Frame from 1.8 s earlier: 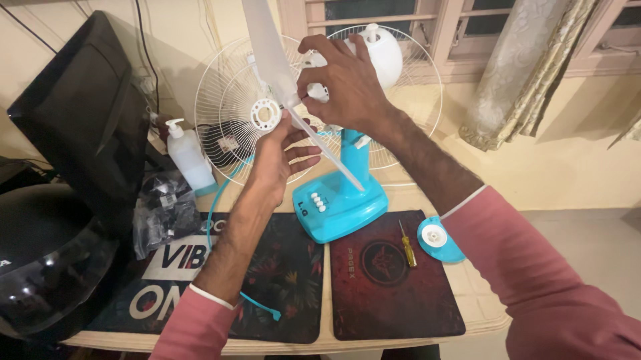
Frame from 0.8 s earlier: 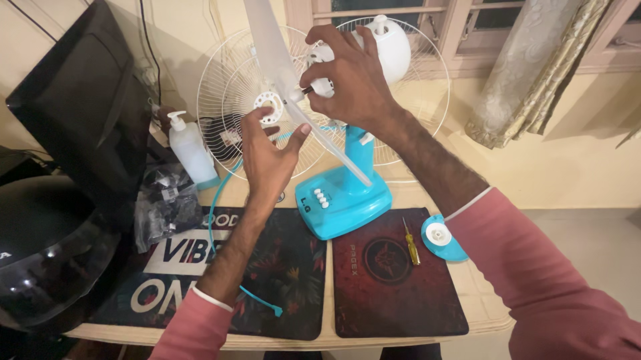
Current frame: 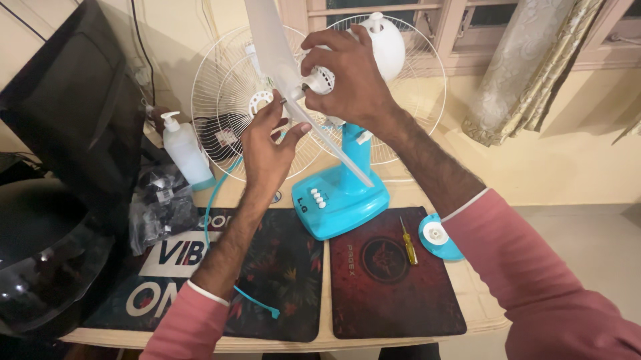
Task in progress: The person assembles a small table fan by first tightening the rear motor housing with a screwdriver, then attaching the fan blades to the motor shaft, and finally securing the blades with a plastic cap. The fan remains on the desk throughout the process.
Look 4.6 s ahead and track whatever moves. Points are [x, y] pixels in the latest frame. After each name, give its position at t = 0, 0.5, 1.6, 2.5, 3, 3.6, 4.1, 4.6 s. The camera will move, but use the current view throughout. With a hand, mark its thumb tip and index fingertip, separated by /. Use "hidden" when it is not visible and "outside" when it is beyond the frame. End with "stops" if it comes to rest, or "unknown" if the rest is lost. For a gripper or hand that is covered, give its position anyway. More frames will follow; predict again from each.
turquoise and white table fan body: [356, 134] [359, 131] [354, 137] [357, 132] [354, 141] [355, 139] [341, 139] [339, 142]
translucent three-blade propeller: [288, 90] [296, 87] [281, 93] [283, 92] [293, 97] [287, 97] [304, 103] [309, 104]
left hand: [309, 129]/[277, 90] [316, 117]/[300, 91] [278, 110]/[280, 110] [284, 113]/[280, 106] [290, 115]/[284, 108] [288, 122]/[289, 89] [296, 127]/[298, 75] [303, 135]/[295, 66]
right hand: [313, 96]/[313, 77] [316, 89]/[316, 71] [369, 51]/[374, 35] [346, 156]/[358, 121] [350, 110]/[372, 97] [337, 133]/[356, 109] [328, 154]/[343, 102] [311, 129]/[375, 73]

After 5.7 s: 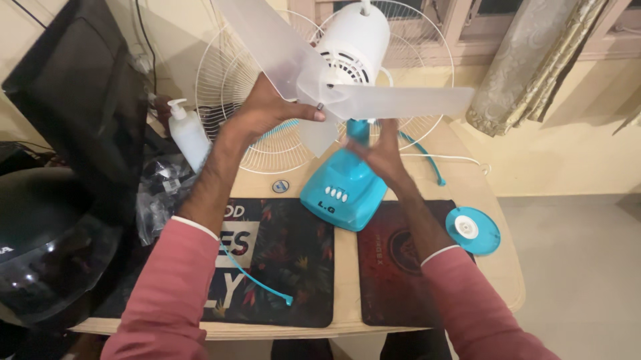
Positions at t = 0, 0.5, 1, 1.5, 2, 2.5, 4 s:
turquoise and white table fan body: [358, 129] [357, 130] [352, 129] [353, 134] [348, 131] [351, 133] [351, 144]
translucent three-blade propeller: [324, 88] [335, 87] [337, 81] [345, 94] [341, 84] [351, 88] [360, 91]
left hand: [322, 121]/[313, 55] [331, 118]/[322, 73] [334, 111]/[322, 75] [341, 120]/[323, 81] [342, 114]/[332, 83] [343, 121]/[330, 97] [367, 97]/[331, 39]
right hand: [342, 139]/[374, 101] [343, 145]/[363, 116] [338, 146]/[353, 120] [339, 152]/[352, 118] [337, 167]/[357, 126] [340, 165]/[359, 126] [355, 144]/[382, 121]

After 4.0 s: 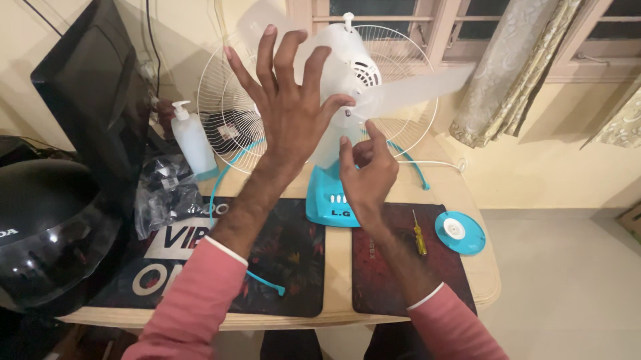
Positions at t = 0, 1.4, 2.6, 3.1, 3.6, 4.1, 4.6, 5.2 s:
left hand: [353, 100]/[323, 51] [302, 133]/[292, 128] [295, 139]/[275, 129] [309, 133]/[300, 133] [337, 122]/[317, 112] [335, 120]/[334, 116] stops
right hand: [343, 142]/[366, 122] [351, 147]/[351, 143] [321, 168]/[335, 143] [352, 144]/[364, 123] [362, 134]/[390, 102] [351, 163]/[357, 146] [431, 211]/[437, 196] [452, 227]/[446, 211]

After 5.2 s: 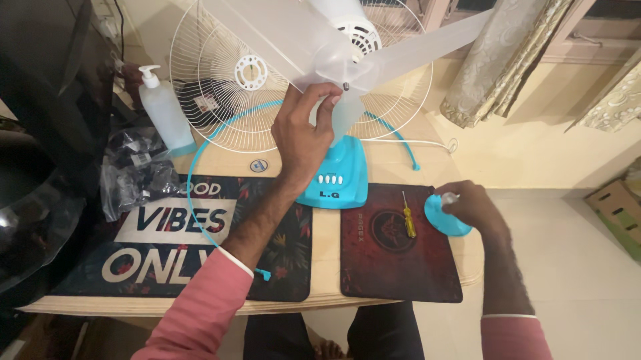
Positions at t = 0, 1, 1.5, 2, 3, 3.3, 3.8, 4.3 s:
white plastic blade cap: [450, 200] [348, 94] [340, 82] [339, 79] [336, 73] [336, 78] [344, 97] [330, 80]
left hand: [334, 97]/[335, 90] [331, 98]/[329, 79] [330, 97]/[318, 80] [325, 101]/[320, 78] [321, 99]/[318, 78] stops
right hand: [444, 209]/[438, 192] [339, 122]/[366, 78] [337, 110]/[350, 80] [337, 108]/[352, 85] [328, 96]/[352, 97] [330, 99]/[353, 95] [342, 120]/[362, 109] [337, 104]/[357, 97]

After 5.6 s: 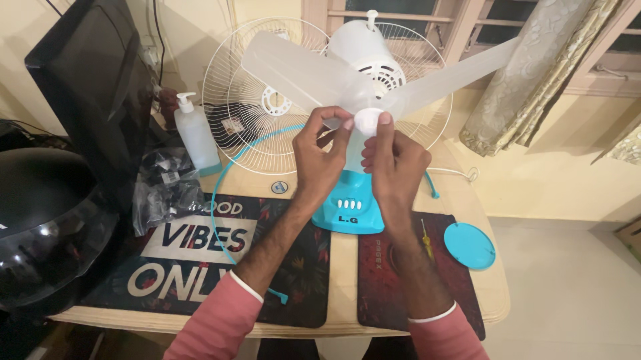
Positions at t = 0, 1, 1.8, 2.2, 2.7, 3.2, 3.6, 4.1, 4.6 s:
left hand: [350, 122]/[347, 115] [352, 127]/[345, 116] [340, 126]/[314, 114] [344, 120]/[340, 111] [344, 121]/[339, 120] stops
right hand: [387, 118]/[367, 145] [360, 132]/[386, 112] [361, 130]/[383, 123] [364, 133]/[379, 113] [357, 130]/[365, 113] [367, 138]/[362, 118] [365, 133]/[364, 116] [361, 130]/[365, 115] [364, 138]/[365, 115]

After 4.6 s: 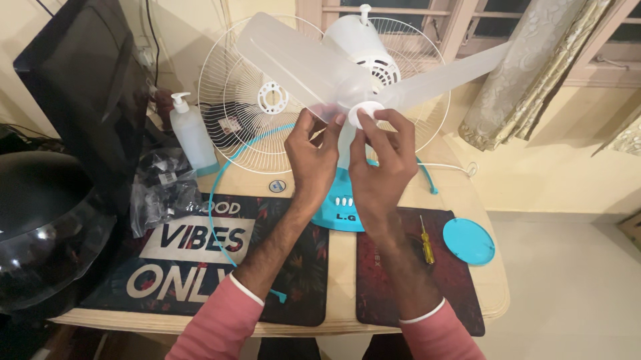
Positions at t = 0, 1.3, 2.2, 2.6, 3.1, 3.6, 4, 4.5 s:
left hand: [340, 118]/[337, 113] [351, 111]/[342, 106] [346, 113]/[342, 107] [348, 113]/[344, 110] [348, 117]/[343, 113] [350, 129]/[341, 114] [347, 112]/[341, 107] [345, 121]/[342, 114]
right hand: [360, 135]/[360, 112] [361, 134]/[364, 123] [361, 133]/[364, 116] [363, 136]/[359, 122] [358, 132]/[356, 123] [365, 136]/[367, 119] [369, 135]/[364, 120] [361, 137]/[372, 122]

